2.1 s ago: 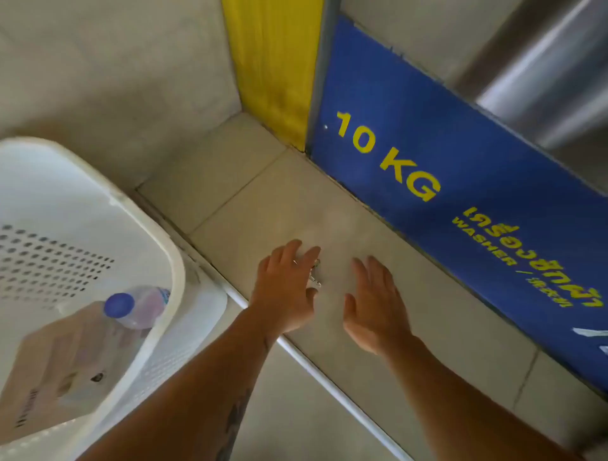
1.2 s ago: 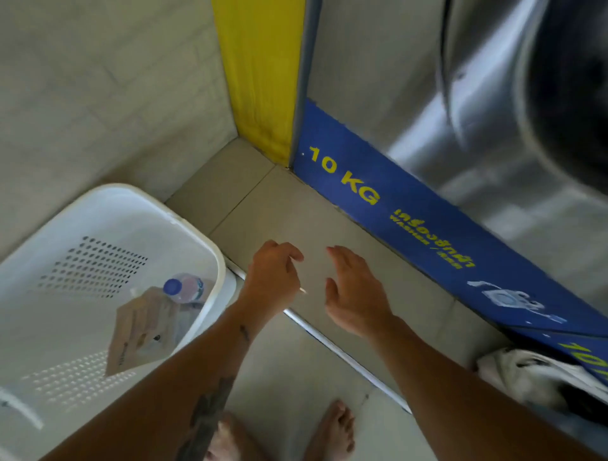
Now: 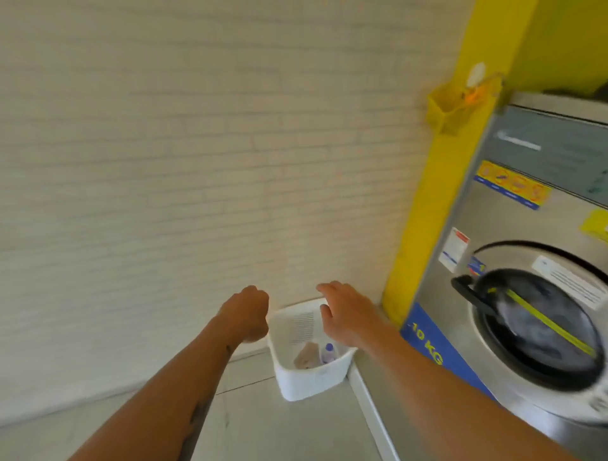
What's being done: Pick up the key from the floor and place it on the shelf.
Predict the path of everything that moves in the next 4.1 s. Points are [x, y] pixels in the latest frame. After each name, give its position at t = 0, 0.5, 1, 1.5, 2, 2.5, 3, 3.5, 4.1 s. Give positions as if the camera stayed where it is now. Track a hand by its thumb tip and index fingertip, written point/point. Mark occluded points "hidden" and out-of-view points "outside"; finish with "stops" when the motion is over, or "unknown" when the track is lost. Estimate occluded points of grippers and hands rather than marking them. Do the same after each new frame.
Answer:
left hand: [247, 321]/[254, 313] outside outside unknown
right hand: [317, 301]/[312, 283] outside outside outside unknown

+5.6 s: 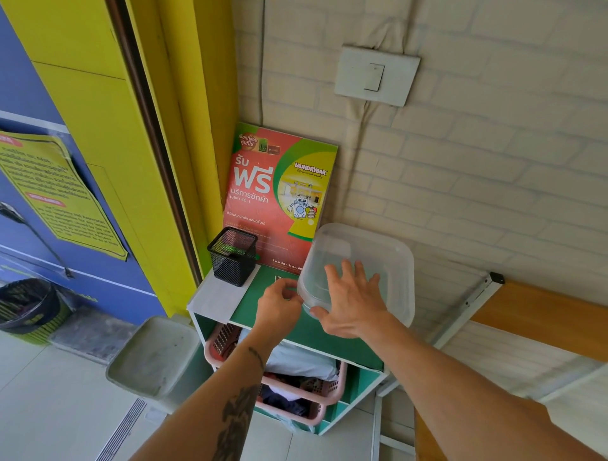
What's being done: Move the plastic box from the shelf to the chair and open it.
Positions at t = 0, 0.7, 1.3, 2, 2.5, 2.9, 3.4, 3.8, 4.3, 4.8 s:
clear square plastic lid: [357, 274] [357, 272] [360, 270] [358, 271] [362, 269] [412, 282] [523, 380] [532, 443] [477, 451] [486, 455]
left hand: [298, 297]/[299, 287] [301, 298]/[300, 289] [292, 274]/[299, 266] [336, 271]/[323, 241] [340, 264]/[329, 236] [385, 281]/[375, 248] [517, 384]/[504, 343] [524, 444]/[510, 407] [469, 457]/[457, 423] [462, 457]/[457, 431]
right hand: [314, 309]/[330, 267] [314, 294]/[333, 274] [339, 283]/[351, 250] [380, 280]/[402, 257] [388, 274]/[410, 253] [440, 301]/[469, 275] [572, 419]/[590, 390] outside/[580, 449] outside/[516, 452] outside/[515, 454]

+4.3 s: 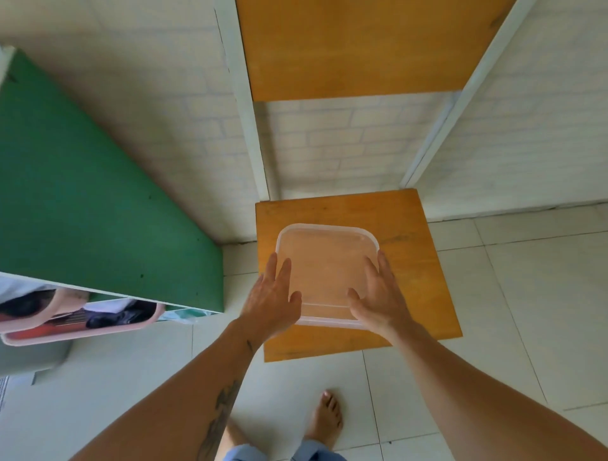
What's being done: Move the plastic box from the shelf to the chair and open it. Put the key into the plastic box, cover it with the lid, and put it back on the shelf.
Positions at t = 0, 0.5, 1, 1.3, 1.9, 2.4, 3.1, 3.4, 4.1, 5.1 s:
left hand: [300, 288]/[290, 255] [272, 297]/[274, 267] [39, 225]/[103, 185] outside outside outside outside outside outside [124, 210]/[173, 174]
right hand: [346, 287]/[366, 255] [346, 295]/[355, 260] [183, 168]/[205, 104] outside outside outside outside outside outside [256, 221]/[285, 170]

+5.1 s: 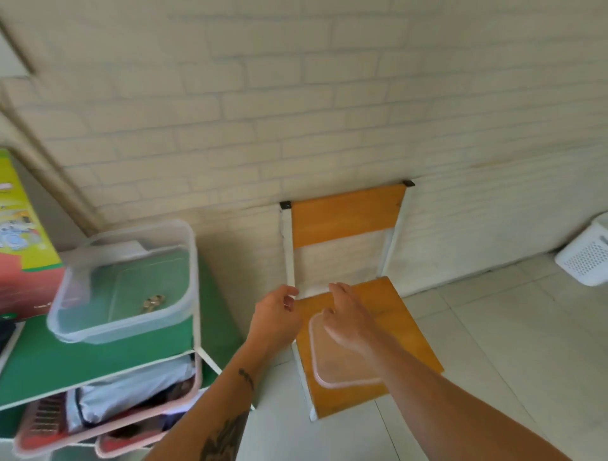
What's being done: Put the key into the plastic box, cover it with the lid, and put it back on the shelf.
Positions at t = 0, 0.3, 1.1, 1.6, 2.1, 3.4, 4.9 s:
clear square plastic lid: [347, 350] [347, 350] [346, 344] [355, 326] [344, 260] [112, 276] [126, 274]
left hand: [293, 310]/[302, 295] [317, 333]/[317, 323] [333, 360]/[323, 336] [329, 328]/[324, 306] [305, 275]/[297, 235] [56, 301]/[60, 265] [106, 267]/[93, 240]
right hand: [332, 307]/[334, 286] [364, 338]/[365, 314] [363, 358]/[371, 337] [376, 326]/[382, 316] [374, 264]/[377, 244] [154, 265]/[165, 239] [148, 261]/[165, 226]

